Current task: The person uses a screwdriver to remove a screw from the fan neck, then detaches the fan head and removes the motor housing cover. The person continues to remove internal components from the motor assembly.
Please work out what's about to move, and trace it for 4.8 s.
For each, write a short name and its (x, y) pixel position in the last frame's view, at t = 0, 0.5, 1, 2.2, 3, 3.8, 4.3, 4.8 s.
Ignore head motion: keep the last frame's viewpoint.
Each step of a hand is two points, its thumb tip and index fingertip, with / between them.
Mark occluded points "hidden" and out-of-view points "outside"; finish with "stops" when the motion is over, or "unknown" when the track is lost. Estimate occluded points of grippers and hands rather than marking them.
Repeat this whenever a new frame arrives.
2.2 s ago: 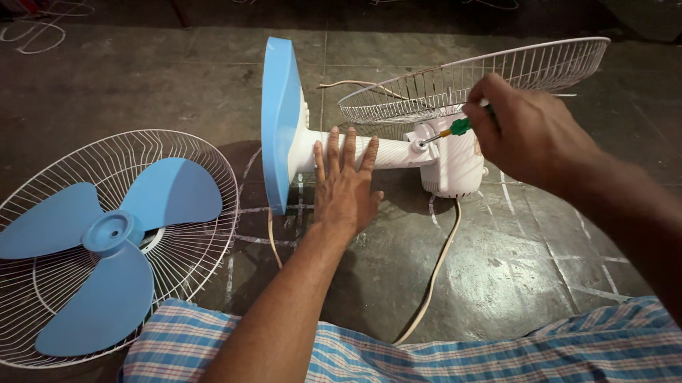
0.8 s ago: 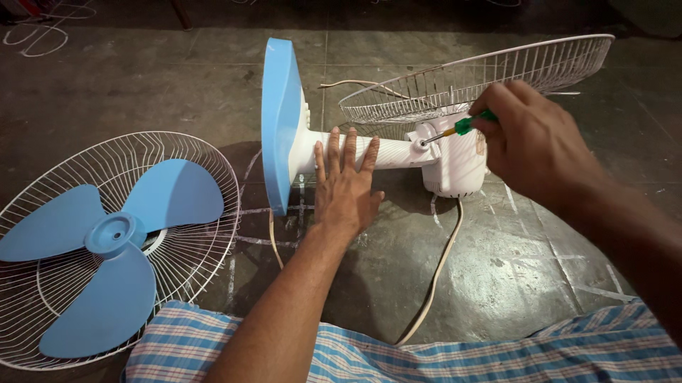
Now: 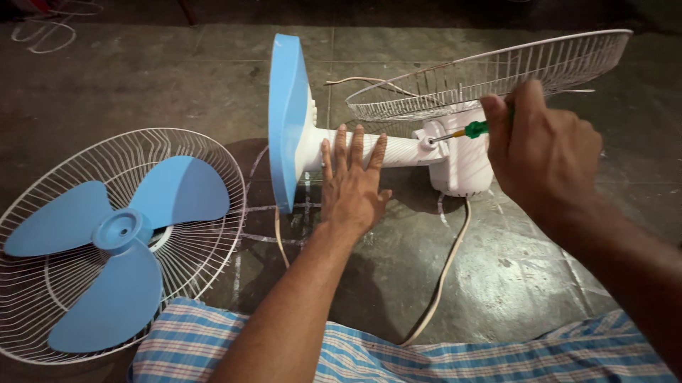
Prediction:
green-handled screwdriver: (472, 130) (476, 129) (494, 134) (567, 207) (632, 226) (593, 249) (592, 255) (593, 257)
left hand: (390, 193)/(381, 135) (390, 195)/(382, 134) (392, 194)/(385, 135) (562, 195)/(559, 194) (638, 224)/(625, 210) (603, 252)/(594, 238) (603, 251)/(588, 233) (533, 219)/(528, 201)
right hand: (491, 108)/(512, 124) (490, 131)/(498, 110) (521, 141)/(521, 126) (613, 231)/(591, 228) (638, 228)/(622, 232) (591, 257)/(590, 264) (597, 244)/(603, 246) (600, 238)/(611, 239)

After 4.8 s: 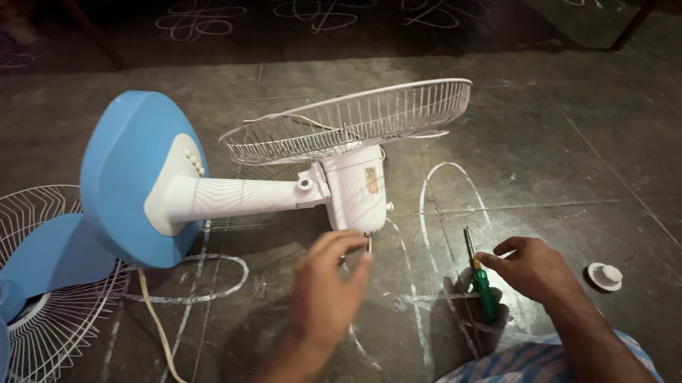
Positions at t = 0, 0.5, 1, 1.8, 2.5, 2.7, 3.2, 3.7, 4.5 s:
green-handled screwdriver: (480, 277) (430, 257) stops
bolt with white knob: (305, 185) (305, 185) (305, 185) (305, 180) (312, 179) (312, 177) (314, 179) (308, 175) (379, 218)
left hand: (369, 256)/(364, 237) (260, 217)/(239, 169) (261, 224)/(233, 177) (263, 226)/(232, 176) (261, 227)/(234, 179) (260, 226)/(232, 179) (262, 228)/(234, 179) (266, 238)/(233, 174) (268, 238)/(243, 196)
right hand: (480, 258)/(499, 255) (447, 243)/(460, 242) (342, 230)/(346, 202) (289, 195)/(294, 171) (293, 184)/(305, 170) (288, 183)/(302, 170) (293, 188)/(306, 174) (286, 182)/(297, 165) (359, 224)/(354, 212)

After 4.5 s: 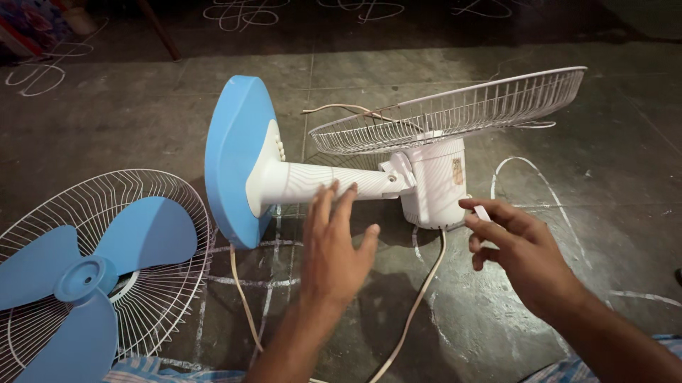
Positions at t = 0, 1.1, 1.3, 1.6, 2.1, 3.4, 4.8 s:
bolt with white knob: (481, 214) (491, 271) (506, 263) (524, 260) (528, 270) (650, 230) (668, 266)
left hand: (376, 230)/(351, 187) (452, 266)/(458, 257) (459, 272)/(468, 267) (498, 298)/(507, 298) (526, 306)/(509, 295) (681, 246)/(634, 210) outside/(660, 255)
right hand: (473, 219)/(459, 207) (504, 294)/(486, 258) (540, 288)/(504, 253) (558, 260)/(509, 246) (552, 287)/(518, 253) (673, 241)/(641, 216) (681, 276)/(668, 267)

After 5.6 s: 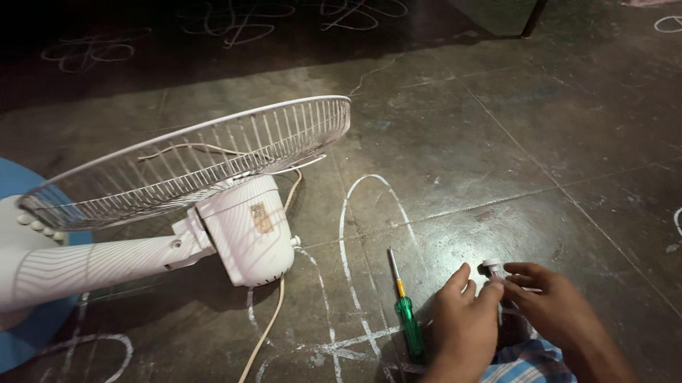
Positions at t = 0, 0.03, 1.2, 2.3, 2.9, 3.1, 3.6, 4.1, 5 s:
bolt with white knob: (492, 269) (494, 270) hidden (402, 349) hidden hidden hidden hidden hidden
blue fan base with white neck: (21, 274) (21, 274) (21, 274) (21, 274) (32, 260) (31, 262) (20, 267) outside (1, 261)
white fan motor head with wire grille: (237, 199) (237, 199) (237, 199) (237, 199) (236, 192) (240, 193) (237, 198) (241, 193) (266, 202)
left hand: (499, 285)/(466, 269) (496, 286)/(463, 269) (283, 307)/(276, 281) (80, 298)/(104, 281) (128, 254)/(158, 242) (127, 253)/(155, 242) (120, 255)/(147, 246) (72, 246)/(105, 233) (135, 251)/(140, 247)
right hand: (502, 281)/(505, 269) (502, 284)/(507, 270) (461, 254)/(470, 252) (287, 254)/(249, 261) (219, 292)/(200, 229) (225, 276)/(211, 214) (222, 293)/(208, 219) (229, 287)/(218, 213) (232, 261)/(284, 213)

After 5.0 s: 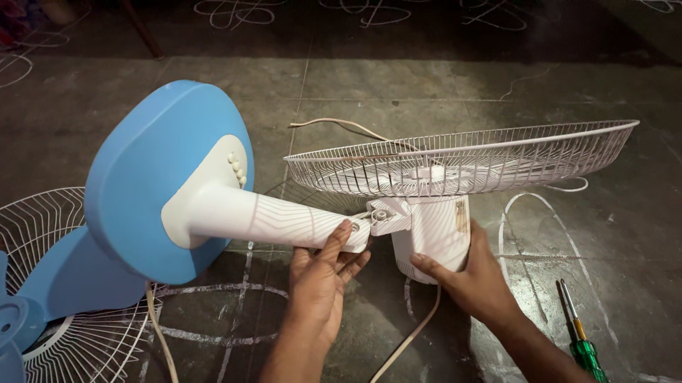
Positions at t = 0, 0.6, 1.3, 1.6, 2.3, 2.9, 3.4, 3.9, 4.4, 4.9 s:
blue fan base with white neck: (206, 204) (203, 191) (193, 173) (193, 159) (148, 90) (200, 114) (204, 121) (174, 184) (193, 174) (190, 195)
white fan motor head with wire grille: (437, 202) (436, 207) (446, 194) (465, 185) (463, 201) (437, 235) (437, 239) (436, 237) (436, 234) (443, 238)
left hand: (345, 229)/(336, 224) (334, 219)/(331, 216) (298, 202)/(299, 195) (320, 185)/(319, 181) (341, 149)/(326, 158) (344, 195)/(318, 204) (337, 198)/(323, 205) (322, 227)/(326, 224) (317, 227)/(320, 233) (365, 290)/(300, 275)
right hand: (418, 260)/(462, 219) (415, 261)/(451, 239) (436, 271)/(466, 261) (466, 250)/(487, 259) (477, 156)/(507, 211) (440, 159)/(473, 216) (415, 149)/(448, 157) (404, 227)/(425, 167) (406, 220)/(426, 171) (439, 253)/(519, 146)

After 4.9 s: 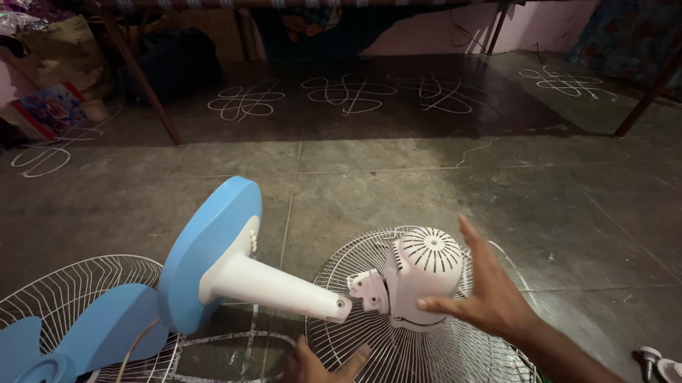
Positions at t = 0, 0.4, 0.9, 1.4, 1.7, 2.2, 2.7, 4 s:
blue fan base with white neck: (229, 271) (229, 271) (229, 271) (229, 271) (229, 271) (229, 271) (220, 270) (206, 245)
white fan motor head with wire grille: (421, 296) (413, 301) (400, 298) (400, 302) (396, 292) (396, 296) (390, 303) (354, 314)
left hand: (363, 350)/(302, 342) outside/(305, 349) outside/(284, 338) outside/(294, 348) (352, 350)/(311, 315) outside/(312, 314) (369, 375)/(288, 305) (298, 314)/(257, 286)
right hand: (419, 308)/(466, 221) outside/(513, 323) outside/(498, 322) (515, 342)/(519, 330) (485, 324)/(496, 301) (437, 380)/(454, 302) outside/(446, 322) outside/(404, 378)

